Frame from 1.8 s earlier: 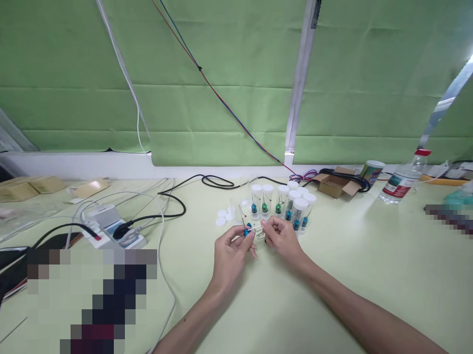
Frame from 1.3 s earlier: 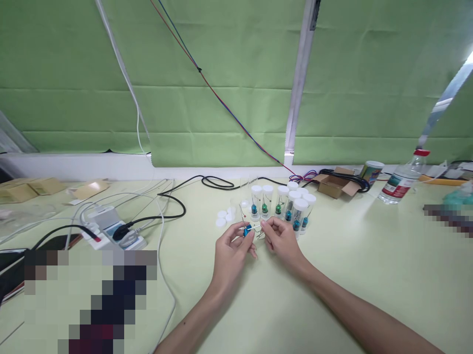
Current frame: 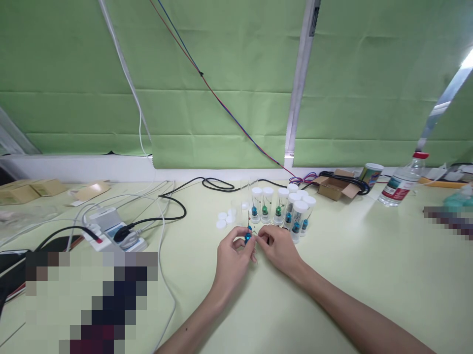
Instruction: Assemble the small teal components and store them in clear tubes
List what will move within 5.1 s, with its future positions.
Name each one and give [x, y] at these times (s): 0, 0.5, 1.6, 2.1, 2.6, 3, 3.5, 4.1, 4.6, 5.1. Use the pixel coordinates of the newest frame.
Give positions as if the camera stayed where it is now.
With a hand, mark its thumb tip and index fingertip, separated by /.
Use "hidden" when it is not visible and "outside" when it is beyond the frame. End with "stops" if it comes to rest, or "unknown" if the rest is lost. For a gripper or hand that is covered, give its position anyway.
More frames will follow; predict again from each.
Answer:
teal component with thin metal stem: [248, 238] [246, 237] [258, 245] [256, 247] [259, 247] [261, 248] [260, 251] [255, 246] [253, 240] [245, 235]
small black cylindrical part: hidden hidden hidden hidden hidden hidden [264, 234] [260, 225] [260, 223] [255, 232]
left hand: [257, 236]/[253, 236] [255, 235]/[249, 232] [258, 233]/[266, 238] [253, 231]/[265, 241] [254, 233]/[264, 242] [259, 236]/[267, 243] [260, 238]/[264, 247] [254, 235]/[258, 239] [253, 233]/[255, 233] [243, 227]/[243, 228]
right hand: [259, 237]/[260, 243] [258, 243]/[260, 249] [263, 233]/[267, 235] [261, 239]/[268, 237] [270, 230]/[271, 234] [271, 232]/[271, 236] [266, 229]/[264, 234] [262, 228]/[259, 227] [262, 227]/[258, 225] [255, 238]/[253, 231]

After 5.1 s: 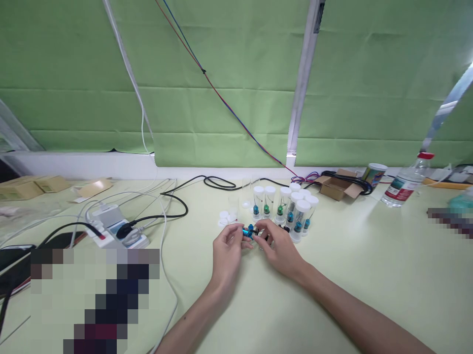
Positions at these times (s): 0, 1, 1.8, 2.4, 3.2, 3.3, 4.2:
left hand: [245, 226]/[245, 227] [247, 226]/[245, 226] [243, 224]/[230, 232] [246, 224]/[242, 229] [245, 222]/[246, 232] [246, 222]/[247, 232] [253, 226]/[251, 231]
right hand: [257, 236]/[255, 229] [255, 241]/[254, 232] [254, 240]/[249, 237] [257, 237]/[249, 233] [259, 234]/[254, 229] [259, 233]/[255, 229] [263, 226]/[263, 241]

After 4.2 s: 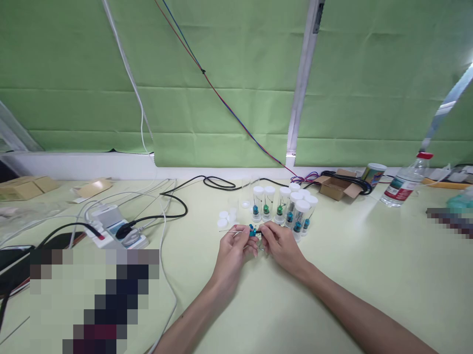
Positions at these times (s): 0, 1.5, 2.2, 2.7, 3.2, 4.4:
left hand: [252, 227]/[251, 231] [259, 231]/[263, 233] [256, 230]/[260, 231] [253, 232]/[257, 231] [249, 231]/[251, 229] [256, 232]/[259, 231]
right hand: [262, 226]/[263, 241] [265, 220]/[270, 245] [264, 221]/[270, 249] [264, 221]/[261, 235] [257, 231]/[257, 230] [261, 223]/[269, 244]

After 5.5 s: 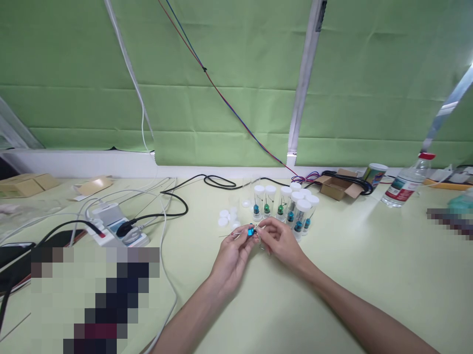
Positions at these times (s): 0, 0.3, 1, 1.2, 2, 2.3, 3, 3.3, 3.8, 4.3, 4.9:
right hand: [258, 229]/[259, 231] [258, 231]/[259, 232] [262, 224]/[270, 245] [263, 222]/[271, 249] [257, 230]/[259, 233] [260, 226]/[264, 242] [264, 220]/[268, 249] [258, 229]/[258, 233] [259, 228]/[264, 241] [261, 223]/[268, 250] [256, 233]/[256, 231]

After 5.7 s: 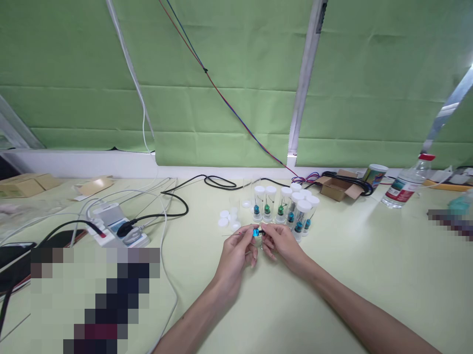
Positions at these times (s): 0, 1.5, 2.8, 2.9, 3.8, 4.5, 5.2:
left hand: [256, 227]/[260, 227] [242, 224]/[244, 260] [240, 226]/[239, 255] [240, 226]/[238, 255] [242, 233]/[238, 255] stops

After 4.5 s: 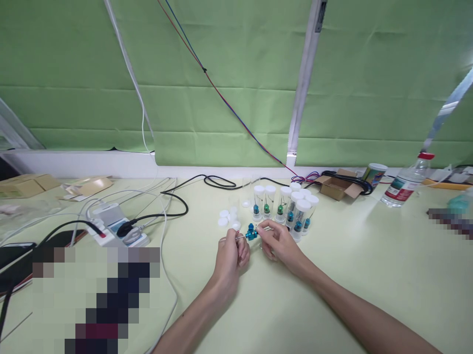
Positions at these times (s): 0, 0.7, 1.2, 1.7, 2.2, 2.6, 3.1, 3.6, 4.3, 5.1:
right hand: [259, 228]/[259, 235] [258, 227]/[263, 247] [260, 226]/[261, 240] [258, 231]/[258, 239] [261, 224]/[265, 250] [260, 226]/[259, 235] [259, 230]/[261, 239] [262, 224]/[267, 249] [257, 232]/[255, 233] [261, 224]/[266, 249]

